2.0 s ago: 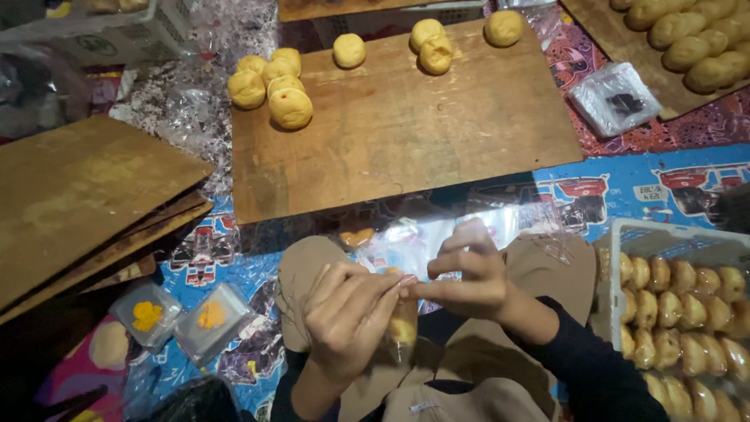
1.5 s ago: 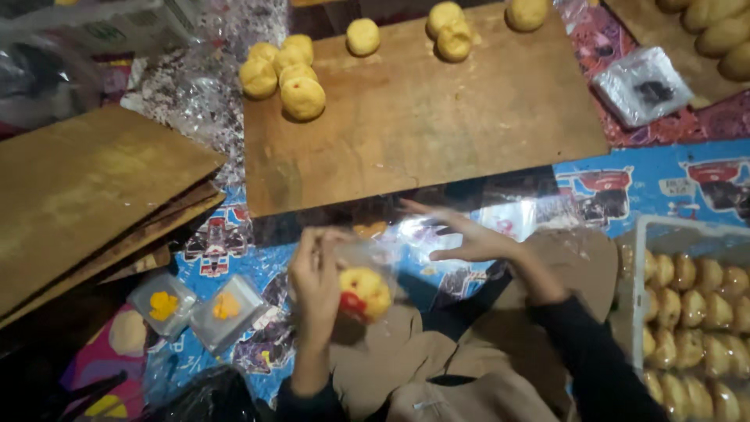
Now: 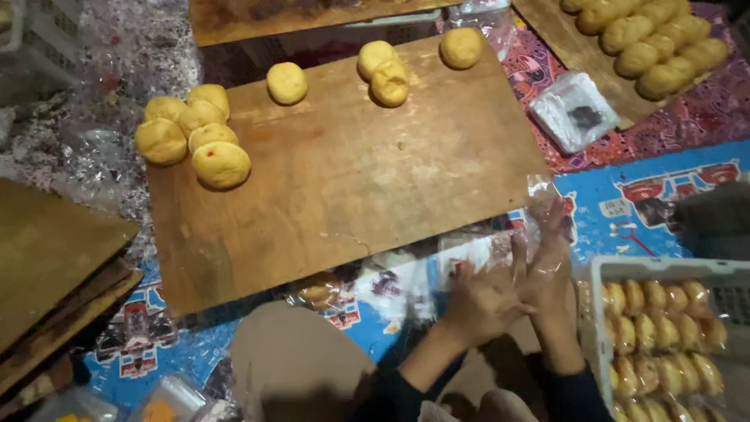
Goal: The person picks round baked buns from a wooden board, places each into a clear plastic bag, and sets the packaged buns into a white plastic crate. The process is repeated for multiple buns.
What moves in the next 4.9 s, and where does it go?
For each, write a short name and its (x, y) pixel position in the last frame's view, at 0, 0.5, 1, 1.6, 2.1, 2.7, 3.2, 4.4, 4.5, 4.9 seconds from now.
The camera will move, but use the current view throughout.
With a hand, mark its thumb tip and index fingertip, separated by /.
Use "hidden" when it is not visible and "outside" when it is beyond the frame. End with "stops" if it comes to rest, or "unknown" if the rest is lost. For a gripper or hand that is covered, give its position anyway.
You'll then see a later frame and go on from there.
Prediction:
round yellow bun: (390, 83) (399, 90) (385, 269) (348, 314) (366, 350) (360, 394) (364, 399) outside outside (298, 360)
clear plastic bag with red logo: (516, 252) (250, 246) (320, 271) (302, 338) (280, 413) outside (342, 411) outside outside (295, 366)
left hand: (526, 314)/(512, 300) (221, 241)/(241, 227) (295, 286)/(299, 234) (288, 352)/(301, 286) outside/(200, 350) outside/(182, 412) (367, 419)/(358, 327) outside outside/(295, 415) (265, 385)/(260, 384)
right hand: (505, 238)/(520, 208) (397, 94)/(407, 64) (405, 301)/(403, 256) (360, 351)/(369, 299) (393, 377)/(389, 328) outside/(378, 361) (401, 420)/(410, 394) (472, 311)/(459, 274) (430, 336)/(411, 287) (322, 360)/(326, 368)

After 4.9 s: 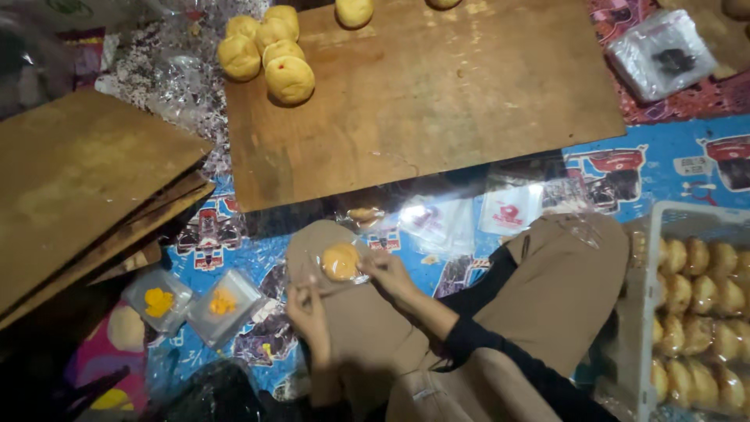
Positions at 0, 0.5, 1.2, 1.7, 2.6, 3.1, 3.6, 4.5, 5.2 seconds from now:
bun in clear wrapper: (364, 216) (365, 213) (408, 319) outside hidden hidden hidden hidden hidden
bun in clear wrapper: hidden hidden (360, 299) (728, 339) hidden hidden hidden hidden hidden
round yellow bun: (340, 263) (364, 226) (378, 344) (695, 377) (670, 401) hidden hidden hidden hidden
round yellow bun: outside outside outside outside outside outside outside outside (418, 190)
clear plastic bag with red logo: (337, 265) (364, 226) (378, 344) (695, 377) (670, 401) hidden hidden hidden hidden
clear plastic bag with red logo: hidden hidden hidden hidden hidden (506, 214) (551, 188) (341, 216) (343, 185)
left hand: (311, 277)/(306, 276) (348, 203)/(338, 193) (385, 331)/(369, 291) (524, 373)/(536, 297) (405, 277)/(414, 272) (371, 306)/(376, 298) (567, 234)/(572, 222) (327, 208)/(327, 202) (315, 189)/(332, 171)
right hand: (361, 263)/(364, 271) (369, 202)/(384, 209) (376, 361)/(365, 298) (666, 388)/(693, 343) (707, 351)/(713, 336) (521, 190)/(526, 191) (541, 215)/(547, 198) outside (418, 217)/(472, 140)

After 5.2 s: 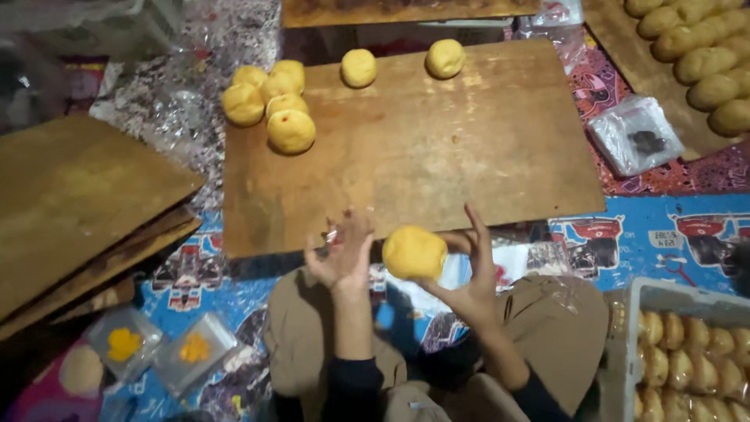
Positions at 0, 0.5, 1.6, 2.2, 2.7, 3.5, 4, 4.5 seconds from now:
round yellow bun: (414, 253) (357, 310) (422, 346) (412, 371) (336, 376) (355, 267) stops
clear plastic bag with red logo: (336, 236) (349, 283) (419, 327) (411, 357) (337, 375) (355, 267) stops
clear plastic bag with red logo: hidden hidden hidden hidden hidden (488, 268) (498, 261) (355, 195)
left hand: (307, 237)/(326, 219) (336, 291)/(302, 240) (414, 377)/(409, 371) (397, 396)/(392, 390) (301, 332)/(304, 320) (338, 264)/(327, 266) (501, 272)/(500, 269) (339, 193)/(346, 185)
right hand: (412, 279)/(469, 209) (364, 322)/(404, 252) (431, 376)/(427, 367) (412, 403)/(410, 399) (451, 288)/(441, 263) (502, 254)/(504, 247) (507, 293)/(504, 279) (439, 118)/(439, 109)

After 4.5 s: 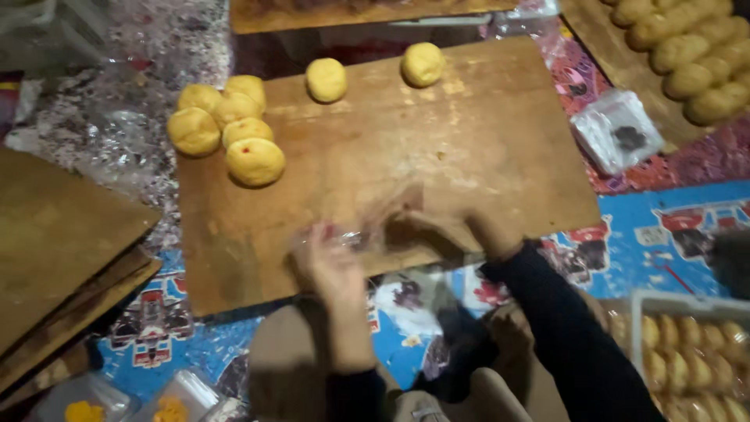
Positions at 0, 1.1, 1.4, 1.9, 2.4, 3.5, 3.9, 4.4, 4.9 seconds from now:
round yellow bun: (422, 64) (422, 64) (380, 126) (386, 316) (336, 364) outside outside outside outside
clear plastic bag with red logo: (333, 237) (232, 370) (256, 366) (303, 303) (329, 363) outside outside outside outside
left hand: (314, 236)/(321, 227) (211, 365)/(207, 354) (235, 364)/(238, 349) (272, 308)/(284, 291) (318, 367)/(301, 315) outside outside outside outside
right hand: (418, 138)/(417, 127) (371, 50)/(390, 47) (367, 145)/(385, 107) (382, 358)/(430, 269) (359, 400)/(387, 342) outside outside (447, 340)/(442, 329) (435, 340)/(429, 333)

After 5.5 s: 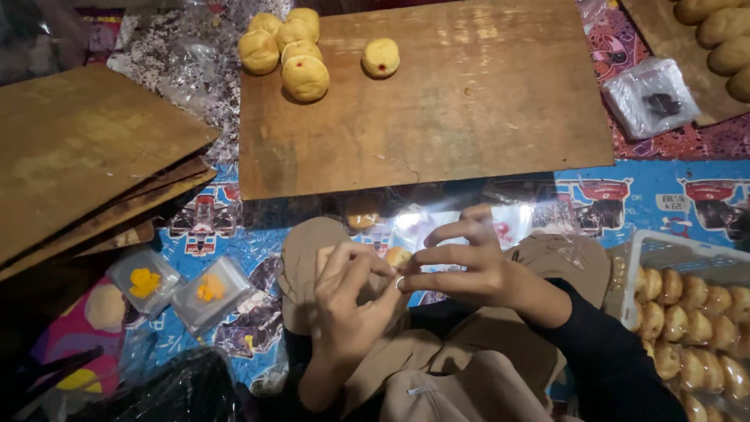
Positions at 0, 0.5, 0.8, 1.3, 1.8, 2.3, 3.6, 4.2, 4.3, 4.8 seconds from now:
round yellow bun: (397, 260) (391, 275) (354, 282) (343, 283) (331, 255) hidden hidden hidden hidden hidden
round yellow bun: (380, 57) (380, 57) (380, 57) (380, 57) (380, 57) (380, 57) (380, 57) (380, 57) (380, 57) (376, 38)
clear plastic bag with red logo: (397, 265) (392, 283) (355, 290) (342, 277) (332, 258) hidden hidden hidden hidden hidden
clear plastic bag with red logo: hidden hidden hidden hidden hidden hidden (468, 232) (426, 200) (390, 212) (280, 250)
left hand: (398, 282)/(388, 268) (394, 287)/(388, 274) (326, 255)/(334, 250) (302, 241)/(303, 247) (312, 261)/(304, 265) (398, 203)/(390, 202) (489, 233)/(485, 221) (390, 229)/(405, 203) (360, 214)/(373, 200) (260, 246)/(270, 234)
right hand: (414, 280)/(406, 281) (512, 208)/(482, 205) (445, 247)/(429, 218) (359, 243)/(354, 249) (406, 250)/(406, 253) (509, 204)/(513, 206) (471, 261)/(475, 263) (421, 242)/(414, 197) (388, 260)/(376, 215) (355, 51)/(394, 13)

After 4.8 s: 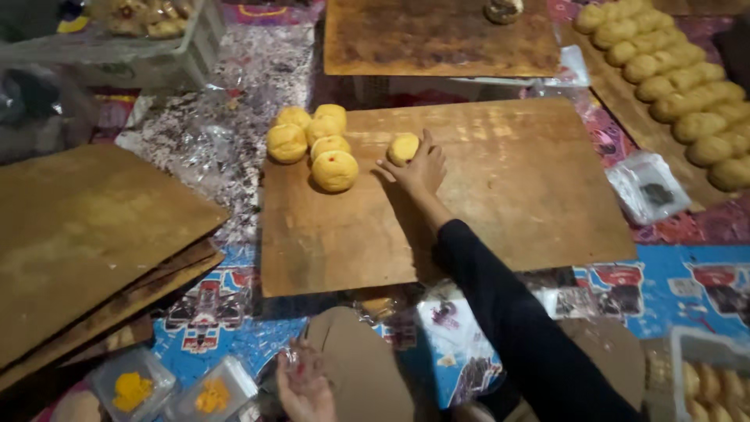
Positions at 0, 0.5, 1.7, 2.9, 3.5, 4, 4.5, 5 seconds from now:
round yellow bun: hidden hidden hidden hidden hidden hidden (398, 338) (385, 316)
round yellow bun: (404, 149) (452, 295) (454, 321) outside outside outside (366, 396) (376, 316)
clear plastic bag with red logo: hidden hidden hidden hidden hidden hidden (398, 338) (385, 316)
clear plastic bag with red logo: (300, 363) (348, 292) (458, 323) outside outside outside (369, 401) (377, 317)
left hand: (278, 359)/(289, 344) (317, 292)/(338, 275) (481, 355)/(486, 304) outside outside outside (342, 421)/(339, 419) (361, 308)/(346, 308)
right hand: (387, 162)/(426, 133) (454, 323)/(483, 248) (540, 386)/(577, 338) outside/(536, 421) outside (544, 332)/(544, 293) (401, 392)/(404, 399) (386, 301)/(398, 289)

